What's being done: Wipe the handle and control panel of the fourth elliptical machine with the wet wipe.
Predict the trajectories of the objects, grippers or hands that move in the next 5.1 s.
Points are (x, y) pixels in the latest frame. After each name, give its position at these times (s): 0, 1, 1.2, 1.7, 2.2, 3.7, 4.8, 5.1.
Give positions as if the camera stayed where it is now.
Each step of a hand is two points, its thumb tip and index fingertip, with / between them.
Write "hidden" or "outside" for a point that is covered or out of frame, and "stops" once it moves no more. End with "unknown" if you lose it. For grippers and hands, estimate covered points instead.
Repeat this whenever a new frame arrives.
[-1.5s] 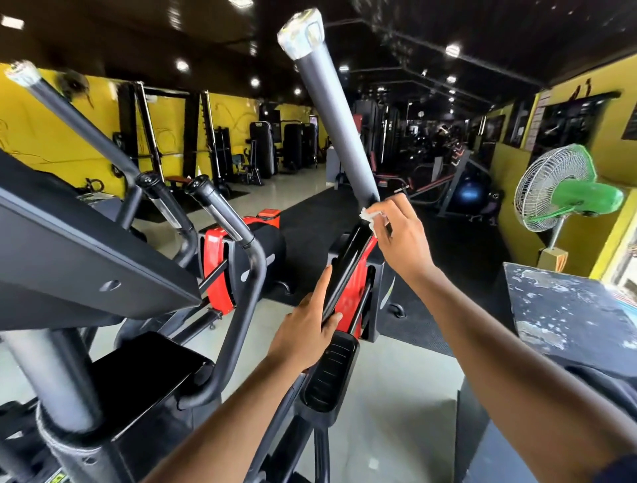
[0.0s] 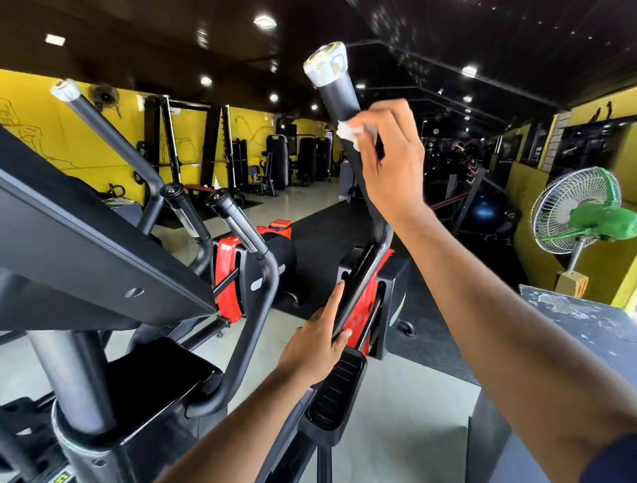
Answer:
crumpled white wet wipe: (349, 132) (371, 212) (329, 135) (344, 155) hidden (331, 96) hidden hidden
left hand: (354, 329)/(342, 277) (354, 330)/(342, 277) (354, 329)/(341, 277) (353, 329)/(341, 278) (353, 331)/(338, 279) (347, 340)/(337, 287) (346, 338)/(333, 288) (344, 339)/(328, 287)
right hand: (364, 127)/(354, 127) (385, 211)/(371, 210) (341, 138)/(333, 146) (361, 153)/(349, 162) (371, 173)/(364, 173) (349, 92)/(333, 88) (337, 130)/(331, 135) (353, 182)/(344, 180)

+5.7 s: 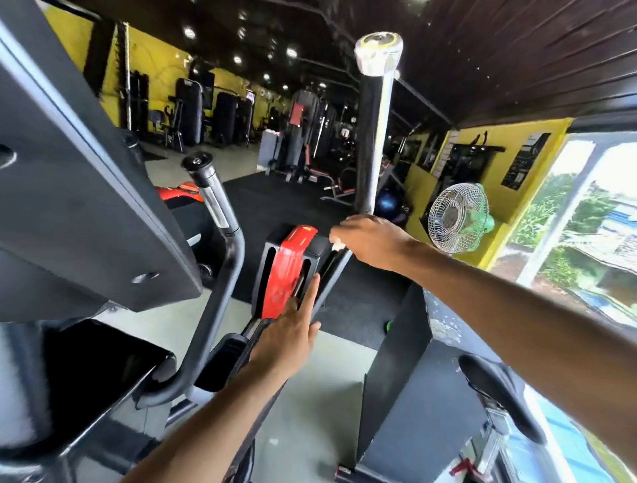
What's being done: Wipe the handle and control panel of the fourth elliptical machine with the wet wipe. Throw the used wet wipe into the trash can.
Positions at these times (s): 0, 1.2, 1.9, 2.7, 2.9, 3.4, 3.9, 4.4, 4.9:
crumpled white wet wipe: (338, 245) (434, 315) (394, 263) (385, 235) (376, 230) (360, 210) (334, 193) (301, 178) (271, 167)
left hand: (320, 321)/(313, 274) (412, 308)/(410, 309) (379, 264)/(378, 267) (371, 234)/(371, 233) (363, 230)/(363, 228) (347, 211)/(347, 211) (323, 195)/(321, 195) (290, 182)/(289, 182) (263, 171)/(261, 171)
right hand: (364, 240)/(345, 240) (434, 306)/(439, 310) (396, 260)/(398, 260) (386, 235)/(384, 233) (378, 229)/(376, 227) (361, 207)/(361, 207) (335, 193)/(333, 192) (301, 178)/(299, 176) (272, 167)/(270, 166)

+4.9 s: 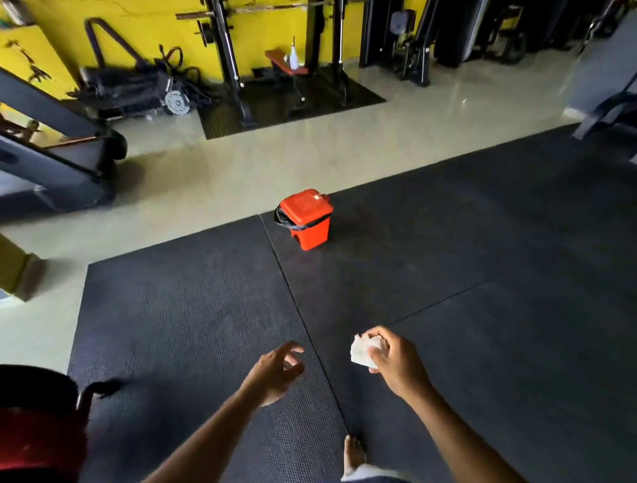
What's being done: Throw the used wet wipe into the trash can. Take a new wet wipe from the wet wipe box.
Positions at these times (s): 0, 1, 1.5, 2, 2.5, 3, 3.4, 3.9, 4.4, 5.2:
crumpled white wet wipe: (366, 351) (304, 168) (302, 149) (298, 144) (299, 149) (300, 160) hidden hidden hidden hidden
left hand: (302, 367)/(304, 352) (267, 174)/(268, 172) (271, 147)/(274, 146) (269, 138)/(273, 138) (274, 139)/(277, 139) (278, 142)/(282, 144) (278, 142)/(281, 144) (270, 136)/(273, 137) (225, 125)/(225, 125) (95, 112)/(87, 113)
right hand: (374, 352)/(364, 343) (312, 169)/(305, 165) (305, 146)/(308, 147) (299, 145)/(299, 143) (302, 150)/(300, 148) (298, 162)/(303, 160) (300, 163)/(303, 162) (290, 142)/(291, 142) (240, 123)/(241, 122) (107, 102)/(103, 103)

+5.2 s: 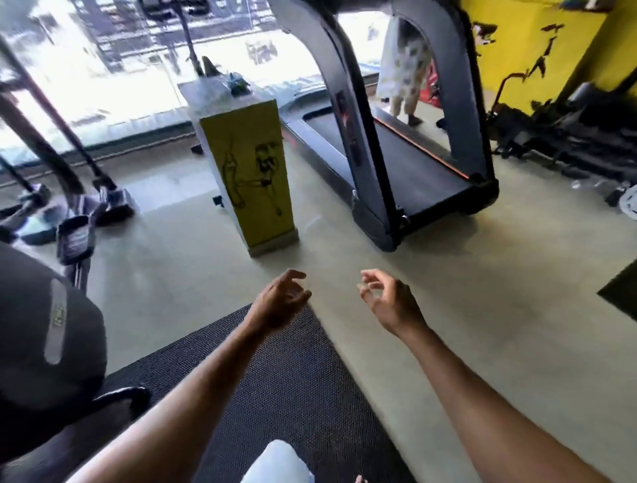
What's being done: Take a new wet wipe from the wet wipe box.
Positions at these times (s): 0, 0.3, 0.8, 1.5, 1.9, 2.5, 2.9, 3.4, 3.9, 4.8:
folded white wet wipe: hidden hidden hidden hidden hidden hidden hidden (233, 72) (234, 73) (237, 57)
left hand: (310, 292)/(307, 278) (240, 236)/(238, 226) (224, 152)/(222, 147) (227, 100)/(225, 96) (225, 82)/(225, 77) (231, 82)/(230, 83) (231, 82)/(230, 82) (231, 81)/(230, 80) (233, 82)/(231, 82) (227, 69)/(225, 66)
right hand: (360, 286)/(362, 276) (280, 224)/(282, 217) (252, 145)/(255, 141) (249, 90)/(249, 88) (244, 77)/(243, 76) (236, 82)/(236, 82) (235, 81)/(236, 81) (234, 70)/(236, 74) (235, 69)/(237, 71) (236, 52)/(238, 51)

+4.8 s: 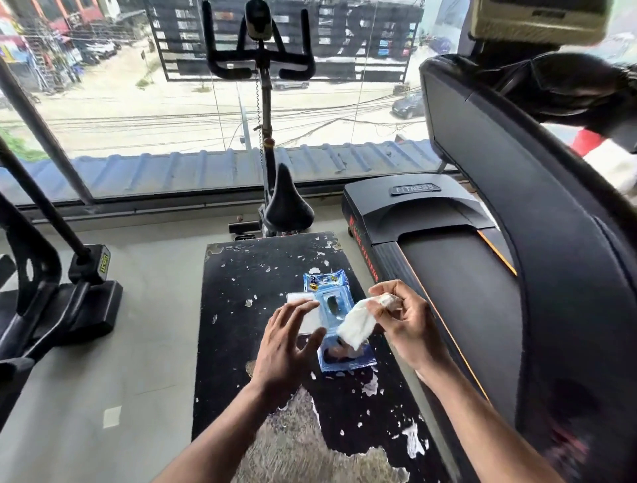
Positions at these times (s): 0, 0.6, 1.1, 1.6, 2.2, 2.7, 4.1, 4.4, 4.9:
folded white wet wipe: (362, 320) (374, 421) outside outside hidden hidden hidden hidden hidden
left hand: (323, 327)/(318, 302) (352, 421)/(353, 418) outside outside unknown
right hand: (366, 303)/(370, 297) (398, 403)/(398, 390) outside outside unknown

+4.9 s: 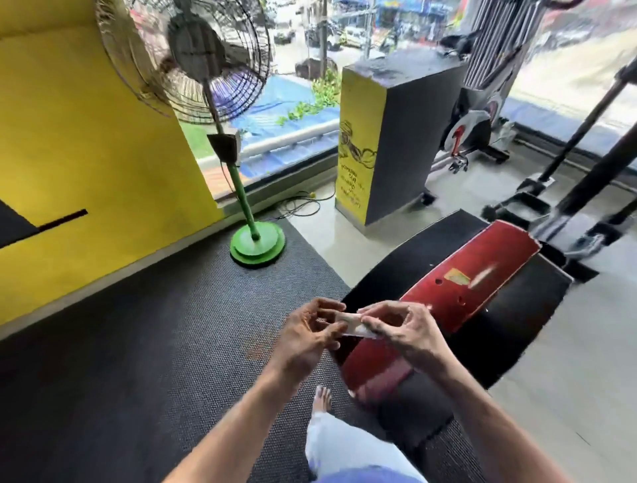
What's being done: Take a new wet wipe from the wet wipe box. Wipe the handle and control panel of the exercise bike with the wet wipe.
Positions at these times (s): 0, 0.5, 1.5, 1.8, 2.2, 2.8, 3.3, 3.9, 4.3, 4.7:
folded white wet wipe: (354, 325) (349, 190) (411, 107) (454, 89) (473, 66) (487, 41) (488, 24) (468, 32) (467, 33) (464, 35)
left hand: (345, 318)/(343, 307) (342, 179)/(345, 180) (409, 102)/(411, 104) (453, 79)/(450, 88) (470, 60)/(468, 67) (465, 38)/(464, 32) (464, 34)/(461, 33) (461, 34)/(460, 33) (461, 34)/(459, 33) (454, 38)/(450, 37)
right hand: (361, 316)/(360, 312) (357, 192)/(356, 189) (415, 103)/(418, 108) (456, 86)/(457, 93) (477, 54)/(474, 70) (488, 40)/(492, 41) (489, 27)/(492, 22) (473, 33)/(467, 32) (470, 30)/(466, 35) (468, 34)/(464, 36)

